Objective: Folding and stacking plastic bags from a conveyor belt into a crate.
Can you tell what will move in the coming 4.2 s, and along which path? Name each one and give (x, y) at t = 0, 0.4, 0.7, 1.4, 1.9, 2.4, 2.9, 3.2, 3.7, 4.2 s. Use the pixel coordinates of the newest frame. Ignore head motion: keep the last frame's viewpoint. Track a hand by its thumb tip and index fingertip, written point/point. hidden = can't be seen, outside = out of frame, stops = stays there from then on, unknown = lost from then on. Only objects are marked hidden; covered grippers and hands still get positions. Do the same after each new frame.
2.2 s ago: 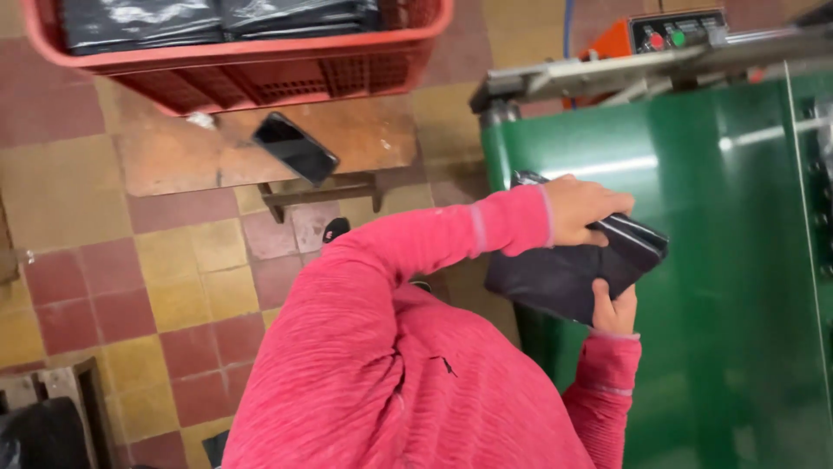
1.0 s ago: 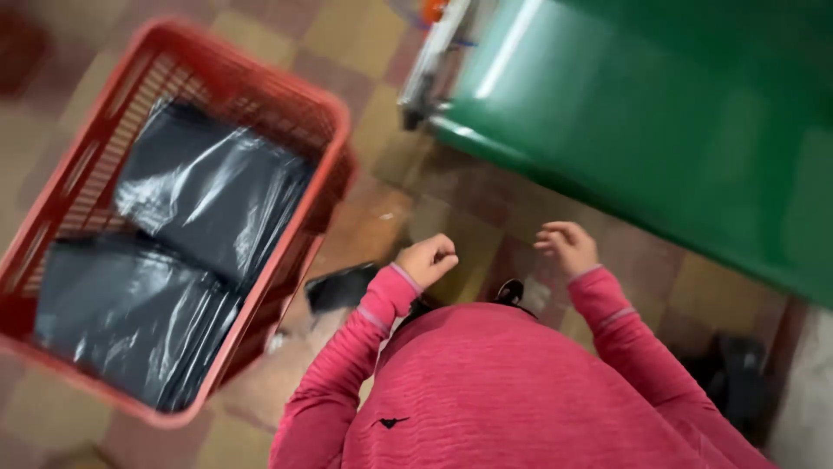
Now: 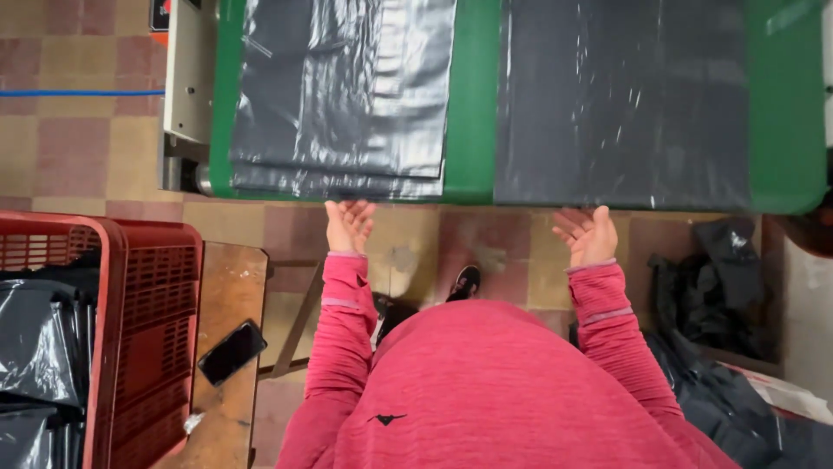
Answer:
glossy black plastic bag stack: (345, 91) (340, 163) (337, 144) (364, 12) (349, 24) (364, 34) (362, 44) (359, 86) (364, 93) (348, 85)
wide black plastic bag stack: (625, 102) (628, 113) (648, 79) stops
left hand: (329, 203)/(351, 199) (285, 287)/(302, 262) (272, 286)/(310, 271) (258, 61)/(229, 53) (276, 144)/(253, 142) (400, 46)/(387, 17) (241, 4)/(318, 21) (254, 47)/(282, 68) (359, 72)/(348, 39) (297, 173)/(293, 158)
right hand: (605, 205)/(587, 207) (711, 134)/(698, 131) (564, 148)/(538, 82) (462, 11)/(471, 13) (467, 87)/(485, 71) outside outside (443, 108)/(431, 111) (348, 84)/(355, 50) (389, 173)/(388, 129)

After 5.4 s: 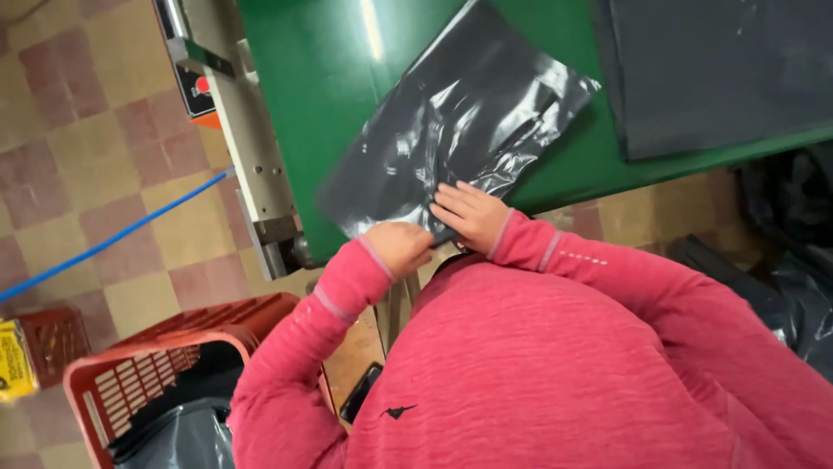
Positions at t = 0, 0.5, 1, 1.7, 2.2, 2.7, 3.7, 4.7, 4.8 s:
glossy black plastic bag stack: (456, 128) (480, 127) (442, 181) stops
wide black plastic bag stack: (722, 72) (722, 72) (680, 31) (654, 20) (633, 6) outside (676, 46) (810, 31) (787, 35)
left hand: (432, 254)/(421, 247) (407, 148)/(399, 152) (548, 81)/(534, 40) outside outside outside (745, 126)/(724, 119) (789, 8)/outside (748, 94)/(713, 72)
right hand: (444, 239)/(430, 206) (535, 149)/(544, 159) outside outside unknown

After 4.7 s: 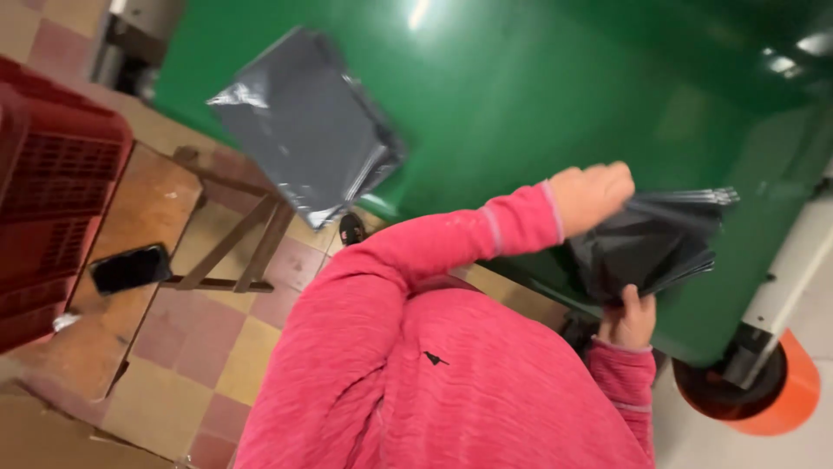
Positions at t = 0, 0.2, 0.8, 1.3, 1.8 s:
glossy black plastic bag stack: (310, 126) (310, 126) (331, 129) (333, 150) outside
wide black plastic bag stack: (644, 245) (599, 227) (335, 109) (333, 132) outside
left hand: (620, 203)/(625, 184) (526, 219)/(527, 190) (297, 66)/(276, 54) (305, 80)/(295, 50) unknown
right hand: (625, 290)/(634, 279) (581, 244)/(595, 226) (371, 164)/(389, 149) (368, 127)/(379, 73) outside

